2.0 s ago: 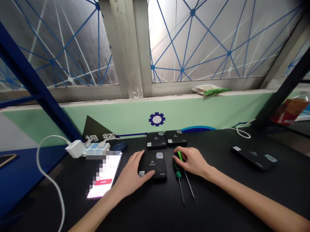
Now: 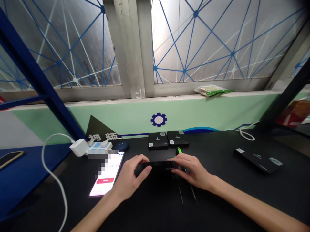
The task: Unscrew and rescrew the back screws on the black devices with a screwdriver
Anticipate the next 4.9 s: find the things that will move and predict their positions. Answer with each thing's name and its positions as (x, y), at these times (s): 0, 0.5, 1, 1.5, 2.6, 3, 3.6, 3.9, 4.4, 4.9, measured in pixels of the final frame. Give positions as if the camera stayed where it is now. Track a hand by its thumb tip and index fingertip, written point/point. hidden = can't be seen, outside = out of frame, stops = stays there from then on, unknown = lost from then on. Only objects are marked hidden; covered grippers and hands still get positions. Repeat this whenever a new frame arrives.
black set-top box: (158, 168) (159, 169) (158, 174) stops
lime green and black screwdriver: (185, 169) (185, 169) (185, 169) (184, 168) (181, 147) (176, 143) (166, 148) stops
dark green and black screwdriver: (178, 178) (178, 178) (178, 178) (178, 178) (178, 178) (178, 178) (178, 178) (178, 178) (178, 174) (175, 153)
left hand: (152, 165)/(151, 167) (154, 170)/(159, 162) (154, 171)/(156, 159) (151, 167)/(153, 158) stops
right hand: (174, 171)/(167, 163) (173, 184)/(167, 168) (173, 194)/(168, 176) (181, 159)/(178, 150) (184, 143)/(182, 139) (176, 141)/(174, 136) (163, 152)/(163, 154) (169, 160)/(167, 154) (174, 165)/(168, 160) (175, 156)/(169, 152)

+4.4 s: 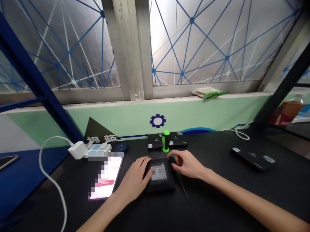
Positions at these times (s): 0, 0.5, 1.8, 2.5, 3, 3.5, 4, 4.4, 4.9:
dark green and black screwdriver: (178, 174) (175, 154) (176, 151) stops
right hand: (174, 165)/(168, 160) (175, 156)/(169, 153) (166, 159)/(169, 161) (167, 159)/(167, 161) (167, 159)/(169, 161) (166, 160)/(166, 163) (165, 160)/(170, 162) (165, 159)/(167, 162) (164, 160)/(167, 160)

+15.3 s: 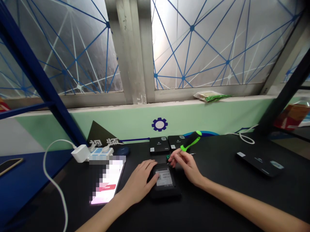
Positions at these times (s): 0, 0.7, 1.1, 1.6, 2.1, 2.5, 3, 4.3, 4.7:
black set-top box: (165, 180) (165, 180) (164, 180) (165, 180) (165, 180) (164, 192) (164, 183) stops
lime green and black screwdriver: (184, 148) (192, 161) (189, 160) (186, 162) (188, 160) (194, 159) (195, 158) (173, 155) (172, 155)
left hand: (158, 174)/(160, 165) (158, 174)/(160, 165) (158, 174)/(160, 165) (158, 174)/(160, 161) (158, 174)/(161, 161) (157, 176)/(150, 181) (152, 173)/(143, 185) stops
right hand: (176, 154)/(172, 160) (180, 152)/(175, 168) (178, 152)/(174, 166) (175, 154)/(173, 167) (176, 152)/(174, 166) (185, 148)/(182, 164) (184, 149)/(185, 165) (160, 152)/(167, 160) (163, 153)/(171, 162)

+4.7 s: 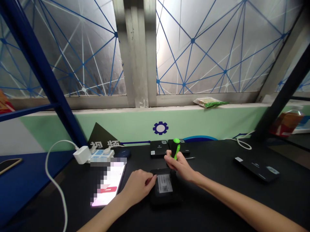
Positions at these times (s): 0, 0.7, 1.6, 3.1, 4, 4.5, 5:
right hand: (165, 156)/(173, 164) (167, 145)/(172, 150) (161, 148)/(173, 157) (163, 143)/(172, 155) (159, 145)/(170, 158) (159, 150)/(171, 160) (167, 157)/(170, 153)

